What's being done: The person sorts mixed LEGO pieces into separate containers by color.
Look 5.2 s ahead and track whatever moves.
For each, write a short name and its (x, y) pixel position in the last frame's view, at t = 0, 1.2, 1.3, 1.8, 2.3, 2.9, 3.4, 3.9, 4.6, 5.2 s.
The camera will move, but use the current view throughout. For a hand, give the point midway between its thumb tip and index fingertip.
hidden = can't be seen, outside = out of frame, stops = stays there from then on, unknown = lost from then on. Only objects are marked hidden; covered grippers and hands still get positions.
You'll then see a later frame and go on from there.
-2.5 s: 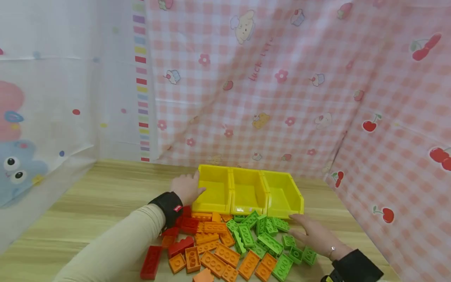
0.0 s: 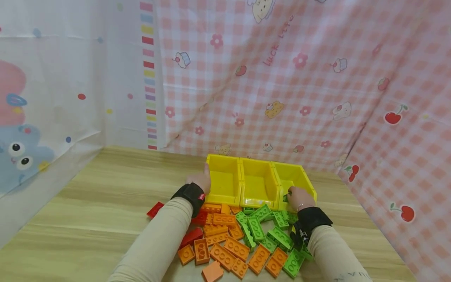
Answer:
green LEGO brick: (261, 213) (261, 213) (261, 213) (258, 215) (260, 214) (285, 189) (288, 190) (287, 195) stops
right hand: (284, 193) (269, 197) (264, 204) (256, 211) (259, 211) (283, 188) (287, 188) (282, 192) (280, 193) (266, 211)

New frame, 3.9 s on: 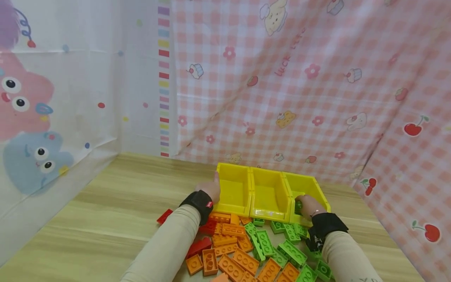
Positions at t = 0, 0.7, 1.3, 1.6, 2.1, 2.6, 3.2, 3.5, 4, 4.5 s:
green LEGO brick: (265, 242) (265, 242) (265, 242) (265, 242) (263, 235) (270, 210) (297, 196) (295, 196) (295, 200) (296, 201)
right hand: (294, 203) (291, 203) (276, 222) (262, 229) (256, 231) (265, 205) (293, 194) (287, 196) (284, 198) unknown

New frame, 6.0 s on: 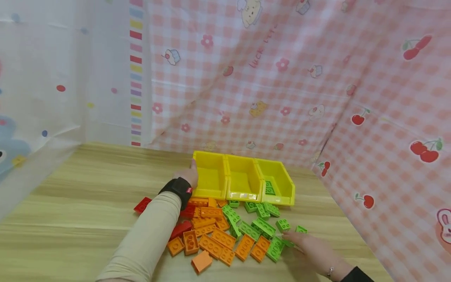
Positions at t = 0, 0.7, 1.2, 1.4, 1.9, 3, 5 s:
green LEGO brick: (275, 248) (273, 251) (272, 256) (273, 252) (272, 224) (270, 179) hidden
right hand: (281, 239) (275, 253) (274, 255) (274, 251) (274, 224) (270, 181) (259, 182)

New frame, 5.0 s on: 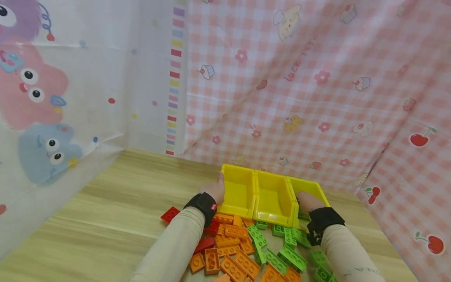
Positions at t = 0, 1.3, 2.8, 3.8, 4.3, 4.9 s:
green LEGO brick: hidden (341, 265) (326, 226) (313, 217) (309, 214) (307, 214)
right hand: (290, 201) (323, 255) (316, 223) unknown

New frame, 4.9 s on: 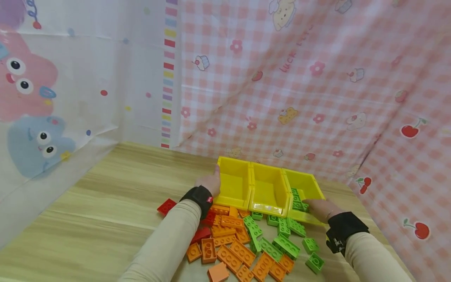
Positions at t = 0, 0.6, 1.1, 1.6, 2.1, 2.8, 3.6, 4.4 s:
green LEGO brick: (296, 227) (296, 227) (296, 227) (293, 226) (292, 222) (309, 193) (302, 196) (301, 195)
right hand: (300, 204) (297, 211) (290, 224) (288, 226) (284, 216) (304, 190) (298, 193) (296, 193)

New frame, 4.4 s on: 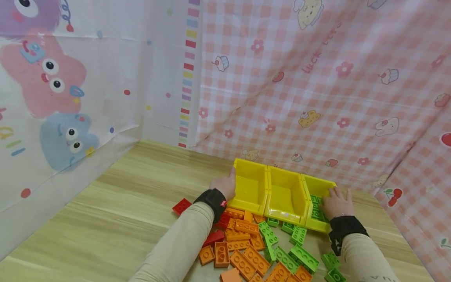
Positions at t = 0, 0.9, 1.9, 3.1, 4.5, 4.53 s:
right hand: (316, 200) (320, 207) (297, 253) (305, 244) (310, 213) (310, 213)

